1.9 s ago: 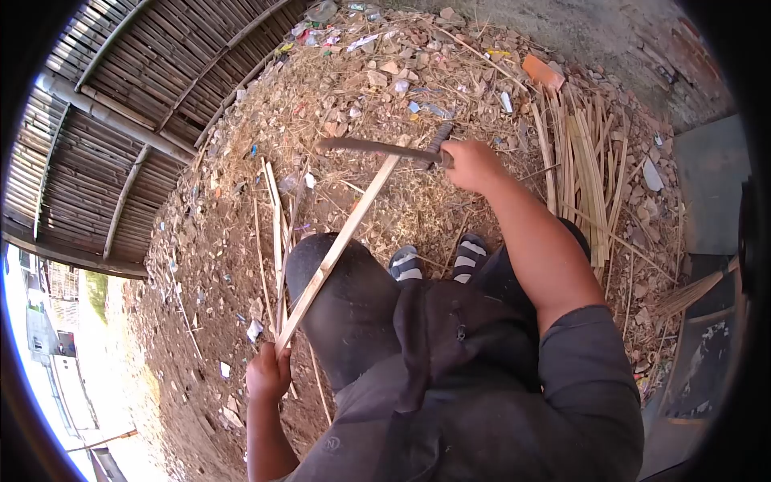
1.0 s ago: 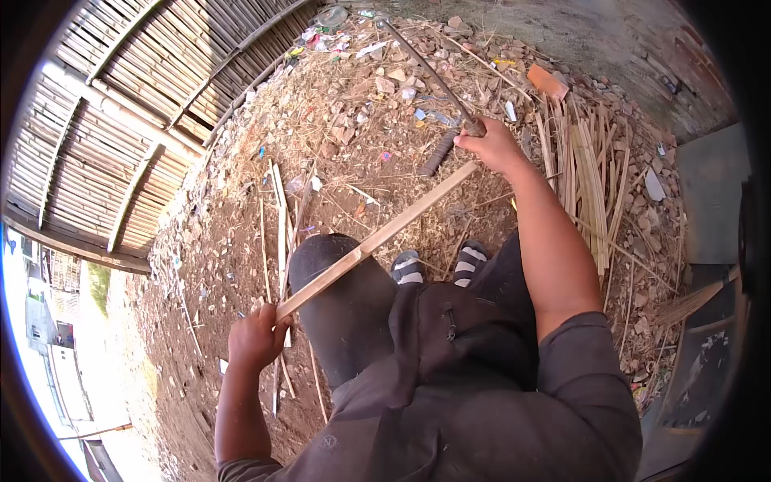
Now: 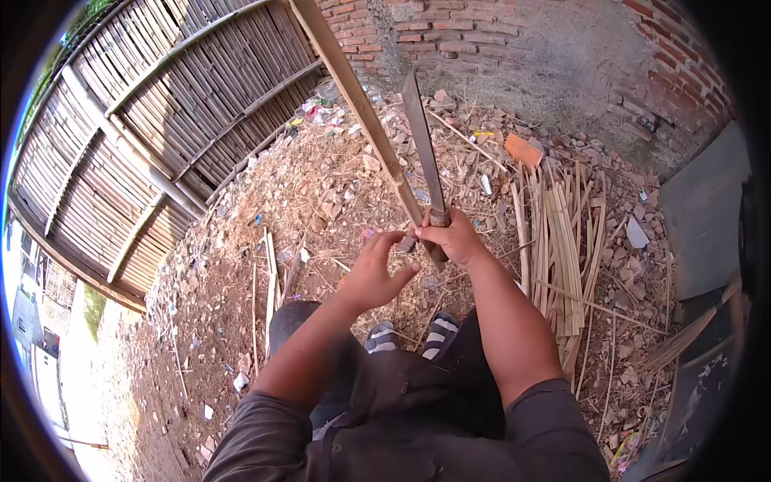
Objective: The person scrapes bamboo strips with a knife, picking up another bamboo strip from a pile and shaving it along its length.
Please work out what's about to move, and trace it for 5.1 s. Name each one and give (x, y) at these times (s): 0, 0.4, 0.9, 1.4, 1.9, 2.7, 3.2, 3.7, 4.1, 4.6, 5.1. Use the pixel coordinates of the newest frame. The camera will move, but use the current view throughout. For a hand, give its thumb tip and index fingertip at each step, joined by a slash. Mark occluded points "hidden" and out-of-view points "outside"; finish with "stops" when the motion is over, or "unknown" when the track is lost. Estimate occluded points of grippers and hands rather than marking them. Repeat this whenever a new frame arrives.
bamboo strip: (373, 130) (466, 117) (416, 127) (341, 252) (325, 285) (328, 279) (333, 279) (335, 282) (336, 279) (341, 283) (334, 282)
long knife: (426, 157) (480, 153) (452, 146) (325, 277) (311, 298) (325, 285) (328, 283) (324, 284) (309, 309) (335, 290) (314, 316)
left hand: (415, 267)/(399, 234) (435, 239)/(428, 224) (391, 228)/(387, 237) (303, 325)/(286, 332) (288, 354)/(272, 363) (291, 345)/(276, 357) (295, 344)/(278, 355) (296, 345)/(280, 356) (296, 346)/(279, 355) (293, 349)/(276, 358) (292, 354)/(275, 362)
right hand: (417, 230)/(424, 226) (437, 210)/(447, 206) (450, 206)/(458, 203) (379, 289)/(383, 280) (365, 305)/(364, 298) (380, 288)/(377, 283) (380, 288)/(380, 280) (378, 289)/(377, 281) (369, 300)/(365, 294) (383, 293)/(393, 280) (373, 300)/(372, 291)

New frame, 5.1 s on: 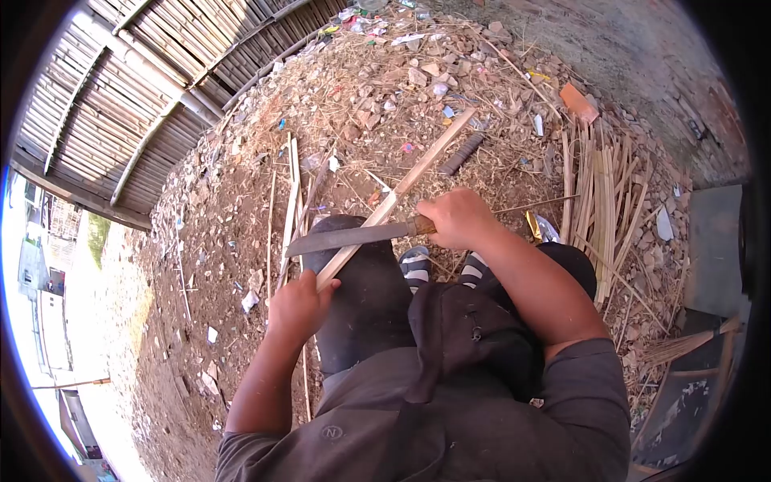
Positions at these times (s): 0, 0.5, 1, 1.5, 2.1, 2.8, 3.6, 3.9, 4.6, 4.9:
long knife: (361, 235) (356, 238) (359, 232) (376, 191) (373, 194) (376, 192) (381, 189) (378, 183) (379, 186) (356, 233)
right hand: (435, 223)/(435, 212) (431, 229)/(430, 219) (433, 229)/(431, 218) (448, 212)/(448, 203) (444, 208)/(445, 200) (449, 209)/(448, 201) (449, 216)/(449, 206) (444, 223)/(440, 214) (443, 217)/(444, 209) (431, 233)/(428, 220)

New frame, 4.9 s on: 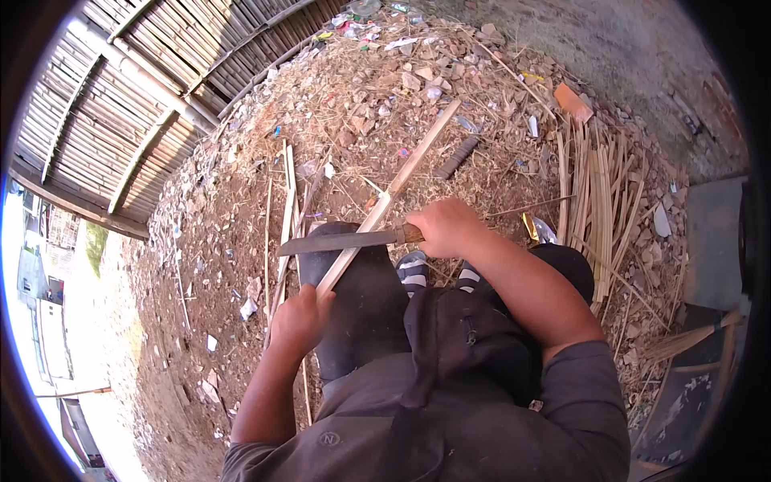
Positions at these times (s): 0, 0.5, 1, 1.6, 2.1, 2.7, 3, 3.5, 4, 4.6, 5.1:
bamboo strip: (388, 195) (391, 194) (389, 193) (388, 191) (388, 198) (390, 199) (391, 191) (384, 191) (380, 197) (390, 211) (396, 207)
long knife: (352, 240) (370, 194) (373, 189) (373, 191) (373, 195) (375, 197) (367, 189) (465, 110) (369, 194) (363, 230) (362, 232)
right hand: (427, 238)/(424, 226) (437, 225)/(434, 215) (444, 220)/(442, 212) (444, 214)/(442, 205) (445, 210)/(443, 201) (444, 204)/(444, 193) (428, 224)/(427, 213) (486, 169)/(490, 165) (439, 214)/(440, 205) (436, 236)/(431, 228) (437, 237)/(433, 228)

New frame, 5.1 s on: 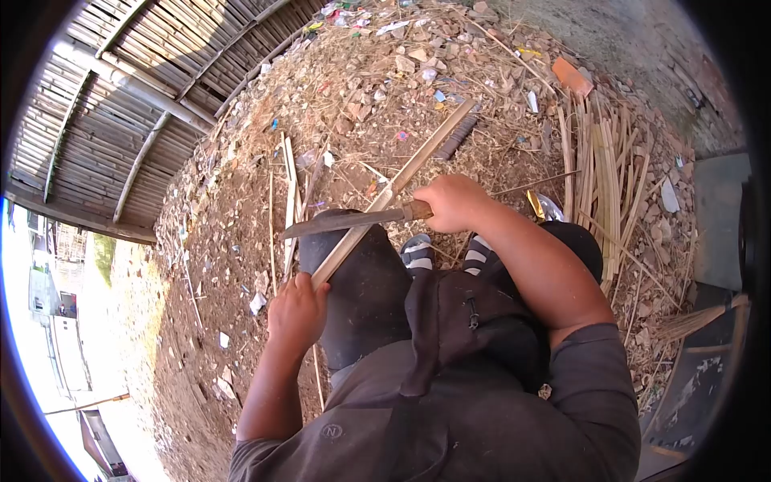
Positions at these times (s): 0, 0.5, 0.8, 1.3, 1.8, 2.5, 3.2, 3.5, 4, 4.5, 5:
bamboo strip: (392, 190) (384, 185) (381, 189) (384, 189) (381, 185) (379, 182) (376, 188) (378, 184) (377, 189) (378, 186) (382, 193)
long knife: (359, 218) (350, 217) (383, 153) (351, 211) (385, 145) (359, 197) (372, 162) (351, 208) (396, 140) (361, 185) (383, 149)
right hand: (435, 218)/(431, 210) (426, 221)/(423, 210) (441, 189)/(438, 179) (429, 208)/(428, 197) (440, 192)/(440, 185) (433, 216)/(430, 209) (430, 197)/(433, 188) (425, 212)/(425, 202) (442, 184)/(447, 177) (435, 204)/(435, 195) (441, 189)/(439, 179)

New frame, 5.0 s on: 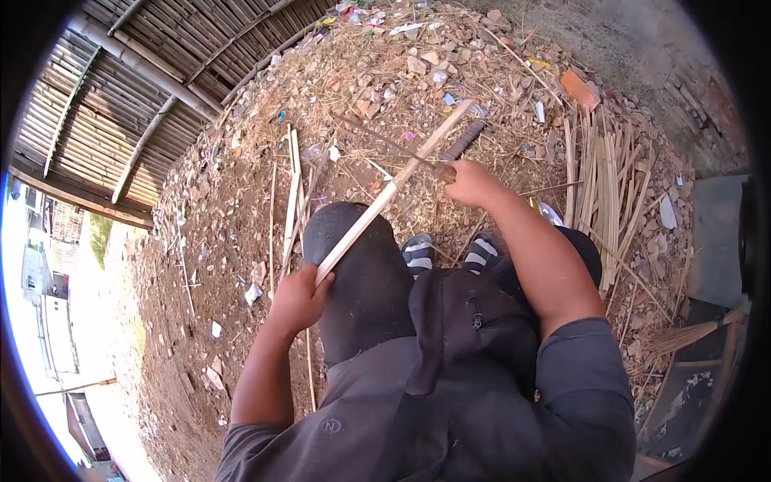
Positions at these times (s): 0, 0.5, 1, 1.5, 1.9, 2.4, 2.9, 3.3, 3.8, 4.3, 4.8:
bamboo strip: (393, 188) (395, 185) (386, 191) (388, 194) (379, 188) (384, 192) (383, 191) (387, 198) (386, 192) (392, 195) (376, 183)
long knife: (395, 146) (413, 131) (421, 92) (407, 99) (373, 189) (374, 169) (360, 183) (365, 200) (376, 160) (376, 186) (374, 164)
left hand: (331, 277)/(314, 284) (331, 275)/(311, 283) (314, 304)/(295, 311) (317, 308)/(302, 297) (316, 298)/(304, 308) (320, 294)/(306, 307) (317, 293)/(303, 305) (320, 291)/(305, 303) (320, 292)/(303, 304) (319, 288)/(301, 301) (312, 280)/(307, 300)
right hand: (450, 189)/(448, 179) (451, 179)/(460, 169) (439, 154)/(440, 154) (432, 163)/(433, 161) (437, 206)/(438, 186) (434, 200)/(439, 190) (430, 200)/(434, 187) (437, 199)/(437, 192) (440, 189)/(440, 180) (446, 197)/(449, 183) (433, 195)/(434, 188)

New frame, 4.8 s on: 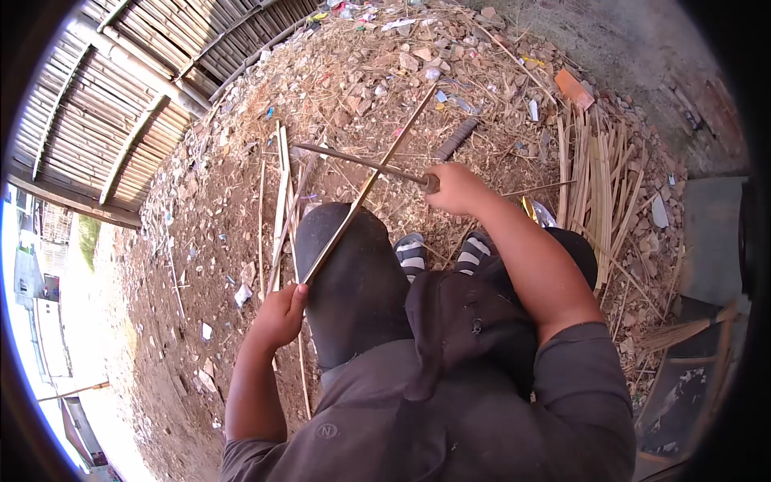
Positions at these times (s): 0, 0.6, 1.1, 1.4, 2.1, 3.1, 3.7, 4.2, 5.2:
bamboo strip: (370, 183) (373, 189) (377, 191) (376, 193) (384, 198) (384, 198) (393, 194) (383, 188) (380, 193)
long knife: (367, 164) (375, 154) (394, 150) (398, 148) (402, 145) (403, 144) (378, 181) (370, 201) (367, 170)
right hand: (428, 196)/(429, 188) (438, 192)/(438, 183) (454, 187)/(452, 178) (456, 183)/(454, 173) (459, 180)/(457, 171) (455, 186)/(453, 172) (453, 189)/(457, 176) (449, 205)/(447, 192) (438, 195)/(439, 184)

